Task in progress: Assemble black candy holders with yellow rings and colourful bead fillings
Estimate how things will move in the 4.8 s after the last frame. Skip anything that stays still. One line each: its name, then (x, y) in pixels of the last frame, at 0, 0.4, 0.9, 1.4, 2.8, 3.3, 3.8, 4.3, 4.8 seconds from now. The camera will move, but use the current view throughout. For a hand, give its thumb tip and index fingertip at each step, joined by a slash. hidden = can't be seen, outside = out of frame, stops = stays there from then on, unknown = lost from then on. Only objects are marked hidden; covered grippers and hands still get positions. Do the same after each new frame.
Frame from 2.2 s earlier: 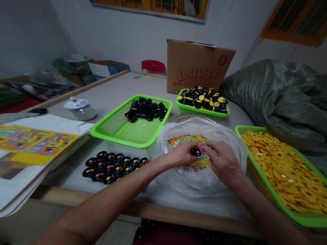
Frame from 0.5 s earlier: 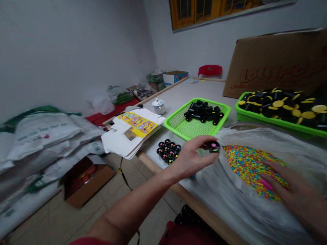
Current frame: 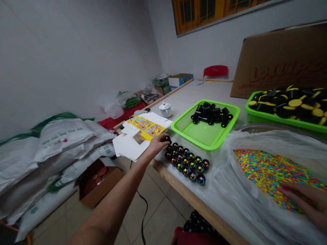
small pink scoop: (284, 192) (283, 192) (283, 186) hidden (285, 178) (284, 180) (290, 179) (298, 184) (307, 189)
black candy holder cup: hidden hidden hidden (200, 115) (277, 177) (276, 176) (275, 176) (276, 174) (277, 173)
left hand: (169, 143)/(170, 136) (169, 141)/(170, 137) (199, 115)/(196, 115) (201, 119)/(199, 118) (279, 187)/(283, 183) (277, 185)/(278, 183) (277, 187)/(280, 183) (273, 182)/(276, 178) (274, 181)/(282, 175)
right hand: (285, 193)/(281, 188) (285, 191)/(279, 188) (282, 186)/(277, 185) (269, 180)/(258, 176) (304, 188)/(287, 176) (302, 188)/(285, 175) (302, 186)/(289, 175) (280, 191)/(281, 191) (288, 180)/(281, 177)

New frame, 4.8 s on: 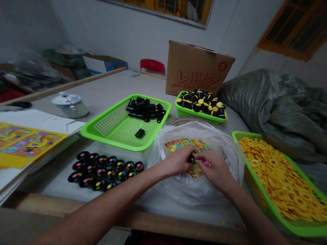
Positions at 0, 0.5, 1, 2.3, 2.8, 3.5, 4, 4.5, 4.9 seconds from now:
small pink scoop: (205, 163) (205, 164) (204, 164) hidden (202, 163) (184, 161) (201, 156) (199, 156) (202, 159)
black candy holder cup: (192, 159) (191, 159) (191, 159) (67, 174) (67, 171) (67, 166) stops
black candy holder cup: (139, 133) (139, 133) (139, 133) (139, 133) (137, 136) (154, 125) (191, 156) stops
left hand: (192, 165)/(195, 158) (190, 164)/(196, 158) (191, 164)/(196, 157) (60, 181)/(70, 162) (137, 135)/(132, 133) (158, 132)/(157, 124) (193, 164)/(196, 156) (194, 165)/(196, 156) (189, 163)/(196, 155)
right hand: (198, 161)/(194, 160) (197, 170)/(196, 173) (198, 164)/(196, 165) unknown

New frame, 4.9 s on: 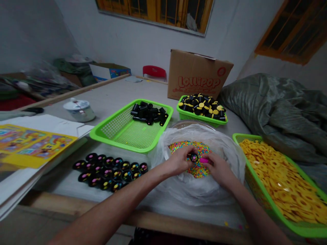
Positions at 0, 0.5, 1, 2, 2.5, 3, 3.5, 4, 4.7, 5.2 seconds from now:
small pink scoop: (204, 161) (202, 162) (199, 164) (201, 165) (199, 165) (202, 161) (202, 160) (202, 158) (202, 154) (201, 156)
black candy holder cup: (193, 157) (190, 154) (192, 155) (67, 184) hidden hidden hidden (71, 178) stops
black candy holder cup: hidden hidden hidden hidden hidden hidden (155, 119) (192, 153) hidden hidden
left hand: (191, 163)/(198, 156) (191, 160)/(193, 152) (193, 160)/(195, 154) (68, 191)/(70, 176) (127, 134)/(131, 129) unknown
right hand: (205, 162)/(202, 159) (197, 168)/(196, 168) (197, 157)/(194, 152) (200, 168)/(199, 166) (198, 167)/(196, 165) (203, 162)/(198, 162) (186, 166)/(181, 161) (201, 163)/(201, 158) (198, 162)/(200, 155) (199, 163)/(200, 157)

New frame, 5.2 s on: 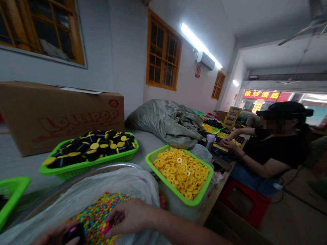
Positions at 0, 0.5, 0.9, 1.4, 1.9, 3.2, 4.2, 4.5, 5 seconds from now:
small pink scoop: (106, 228) (112, 225) (99, 241) outside outside (111, 242) outside outside outside
black candy holder cup: hidden (85, 237) outside outside outside hidden hidden hidden hidden
right hand: outside/(106, 230) (108, 240)/(108, 231) (104, 238)/(96, 238) (98, 241)/(82, 244) (101, 239)/outside outside/(115, 237) outside/(112, 242) outside outside

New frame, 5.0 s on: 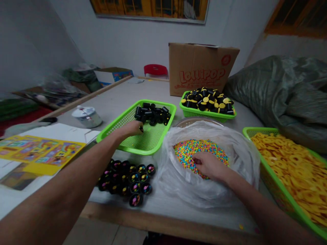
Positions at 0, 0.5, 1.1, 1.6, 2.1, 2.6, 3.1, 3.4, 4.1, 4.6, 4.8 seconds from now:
small pink scoop: (205, 162) (204, 157) (211, 157) (216, 154) (214, 167) (210, 168) (208, 170) (211, 171) (210, 165) (212, 168) (211, 166)
black candy holder cup: (141, 128) (191, 147) (204, 158) (205, 158) (199, 152) (192, 154) (190, 155) (127, 186) (124, 202) stops
left hand: (143, 132)/(143, 130) (193, 152)/(196, 144) (209, 165)/(211, 158) (205, 165)/(210, 158) (203, 160)/(202, 151) (197, 159)/(198, 153) (197, 159)/(198, 151) (133, 197)/(135, 179) (124, 209)/(124, 199) (140, 147)/(141, 143) (156, 124)/(154, 122)
right hand: (198, 164)/(194, 166) (204, 161)/(202, 157) (220, 158)/(210, 154) (219, 158)/(214, 154) (211, 166)/(207, 160) (204, 159)/(201, 157) (204, 157)/(200, 153) (209, 166)/(207, 160) (210, 166)/(207, 161) (210, 168)/(208, 167) (211, 166)/(208, 166)

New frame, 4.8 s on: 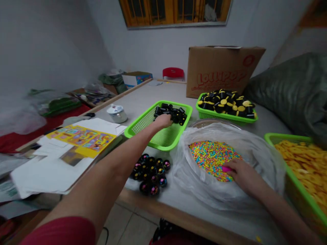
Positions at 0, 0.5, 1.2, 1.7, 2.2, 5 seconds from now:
small pink scoop: (226, 169) (228, 165) (230, 159) (231, 157) hidden (227, 163)
black candy holder cup: hidden (169, 120) (218, 159) (218, 160) (213, 154) (138, 182)
left hand: (174, 123)/(171, 121) (171, 125)/(170, 121) (220, 168)/(226, 160) (218, 169)/(224, 160) (216, 161)/(218, 153) unknown
right hand: (226, 169)/(222, 169) (209, 166)/(204, 165) (233, 162)/(228, 158) (238, 160)/(231, 155) (221, 169)/(219, 171) (228, 164)/(224, 165)

